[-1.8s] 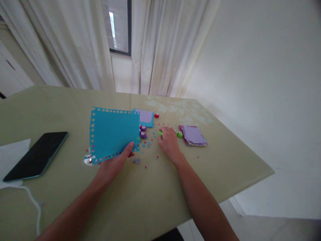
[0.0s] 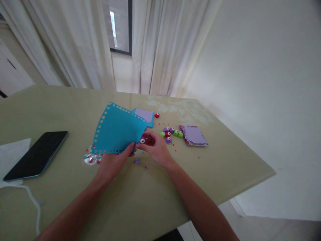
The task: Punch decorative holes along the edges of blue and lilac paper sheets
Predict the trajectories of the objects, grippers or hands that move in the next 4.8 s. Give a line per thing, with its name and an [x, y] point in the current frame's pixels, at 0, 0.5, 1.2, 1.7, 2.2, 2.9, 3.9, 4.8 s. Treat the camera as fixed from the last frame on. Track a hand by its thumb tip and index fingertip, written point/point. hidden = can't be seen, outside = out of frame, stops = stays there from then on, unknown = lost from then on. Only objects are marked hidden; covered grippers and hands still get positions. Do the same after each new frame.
blue paper sheet with punched edges: [118, 130] [117, 129] [122, 131] [123, 132] [124, 132] [122, 131] [110, 129] [119, 130]
purple craft punch: [142, 141] [142, 141] [141, 141] [141, 142] [140, 142] [143, 140] [158, 134] [158, 134]
left hand: [134, 144]/[133, 145] [135, 143]/[133, 144] [137, 144]/[136, 145] [137, 145]/[136, 142] [138, 145]/[137, 139] [136, 144]/[134, 137] [125, 139]/[126, 138] [133, 143]/[132, 147]
right hand: [134, 146]/[140, 137] [134, 147]/[140, 137] [136, 148]/[141, 137] [138, 140]/[142, 143] [138, 139]/[143, 145] [142, 137]/[145, 138] [140, 146]/[138, 141] [137, 141]/[144, 134]

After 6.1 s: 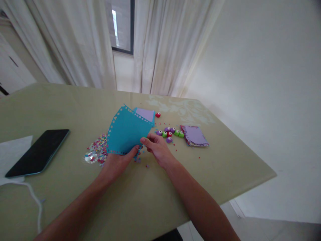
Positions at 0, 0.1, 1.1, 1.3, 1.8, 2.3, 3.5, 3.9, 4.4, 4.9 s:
blue paper sheet with punched edges: [128, 131] [127, 131] [110, 126] [113, 124] [116, 124] [116, 124] [119, 125] [119, 125] [125, 127] [125, 128]
purple craft punch: [145, 128] [145, 128] [145, 128] [145, 128] [148, 136] [148, 135] [145, 135] [144, 136] stops
left hand: [138, 144]/[138, 141] [138, 144]/[138, 142] [128, 138]/[127, 140] [128, 137]/[124, 140] [131, 138]/[129, 142] [136, 139]/[133, 140] [136, 140]/[134, 140] [136, 140]/[134, 141] [140, 142]/[137, 140] [140, 142]/[138, 141]
right hand: [140, 139]/[145, 143] [139, 139]/[144, 144] [156, 136]/[154, 132] [151, 135]/[146, 125] [147, 136]/[146, 132] [142, 136]/[146, 132] [144, 135]/[144, 133] [143, 136]/[143, 133] [142, 136]/[144, 140] [143, 135]/[144, 140]

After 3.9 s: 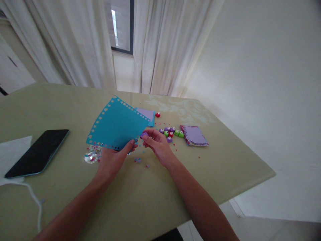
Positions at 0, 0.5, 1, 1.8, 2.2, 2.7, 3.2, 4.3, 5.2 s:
blue paper sheet with punched edges: [118, 125] [125, 127] [125, 128] [124, 127] [121, 125] [101, 120] [111, 122] [124, 127] [124, 128]
purple craft punch: [144, 136] [143, 137] [143, 138] [144, 138] [152, 134] hidden hidden hidden hidden
purple craft punch: hidden hidden hidden hidden hidden [131, 138] [145, 135] stops
left hand: [135, 140]/[134, 141] [139, 142]/[137, 140] [140, 142]/[138, 141] [140, 142]/[138, 141] [136, 140]/[134, 141] [120, 132]/[122, 133] [130, 136]/[127, 135] [138, 142]/[136, 137] [138, 142]/[136, 137]
right hand: [142, 136]/[143, 133] [142, 136]/[143, 140] [142, 135]/[144, 140] [142, 135]/[146, 139] [150, 137]/[149, 130] [136, 141]/[132, 133] [143, 139]/[142, 132] [144, 132]/[145, 136] [143, 132]/[145, 138]

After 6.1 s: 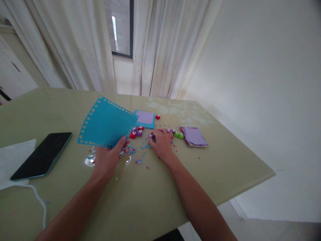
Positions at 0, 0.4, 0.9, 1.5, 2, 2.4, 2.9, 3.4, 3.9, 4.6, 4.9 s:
blue paper sheet with punched edges: [107, 123] [110, 124] [115, 126] [121, 127] [125, 128] [126, 129] [126, 129] [122, 128] [114, 124] [111, 124] [117, 125]
purple craft punch: [139, 133] [139, 133] [146, 139] [146, 135] [146, 135] [146, 136] [146, 136] [151, 131] [149, 139] hidden hidden
red craft punch: [133, 135] [133, 135] hidden hidden hidden hidden hidden hidden hidden [139, 141] [151, 138]
left hand: [126, 136]/[125, 137] [128, 137]/[127, 139] [129, 138]/[125, 134] [134, 139]/[132, 138] [137, 142]/[135, 140] [136, 142]/[135, 141] [137, 142]/[135, 140] [135, 140]/[133, 138] [129, 137]/[126, 136] [125, 134]/[123, 136] [129, 137]/[127, 135]
right hand: [151, 137]/[150, 135] [148, 137]/[144, 129] [145, 142]/[145, 139] [142, 135]/[145, 131] [147, 132]/[148, 134] [146, 131]/[147, 135] [146, 133]/[147, 137] [150, 130]/[151, 128] [149, 141]/[146, 137] [143, 145]/[139, 141] [147, 144]/[146, 132]

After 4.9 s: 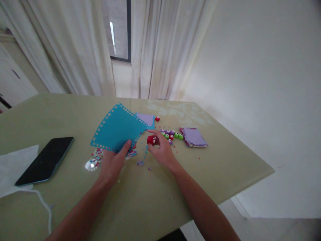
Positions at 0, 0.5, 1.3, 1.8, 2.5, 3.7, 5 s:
blue paper sheet with punched edges: [119, 129] [123, 131] [128, 133] [130, 133] [132, 134] [132, 134] [130, 131]
left hand: [131, 140]/[129, 138] [134, 143]/[131, 138] [137, 144]/[135, 141] [137, 144]/[134, 140] [140, 146]/[138, 142] [140, 145]/[139, 142] [138, 144]/[137, 142]
right hand: [148, 146]/[146, 134] [152, 134]/[149, 138] [154, 133]/[152, 137] [151, 136]/[152, 135] [152, 135]/[152, 139] [150, 136]/[153, 140] [151, 137]/[152, 136]

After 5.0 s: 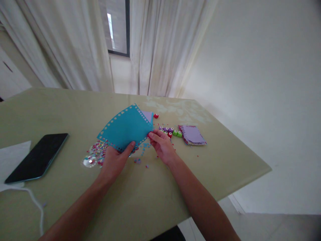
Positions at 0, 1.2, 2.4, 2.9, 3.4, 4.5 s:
blue paper sheet with punched edges: [127, 128] [126, 127] [132, 130] [129, 128] [121, 125] [104, 120]
left hand: [135, 141]/[135, 139] [134, 140]/[134, 141] [137, 142]/[136, 140] [135, 141]/[134, 140] [130, 138]/[128, 138] [117, 133]/[118, 136]
right hand: [149, 134]/[150, 133] [144, 140]/[147, 134] [148, 133]/[151, 140] [148, 133]/[150, 140] [142, 138]/[143, 137] [143, 133]/[139, 126]

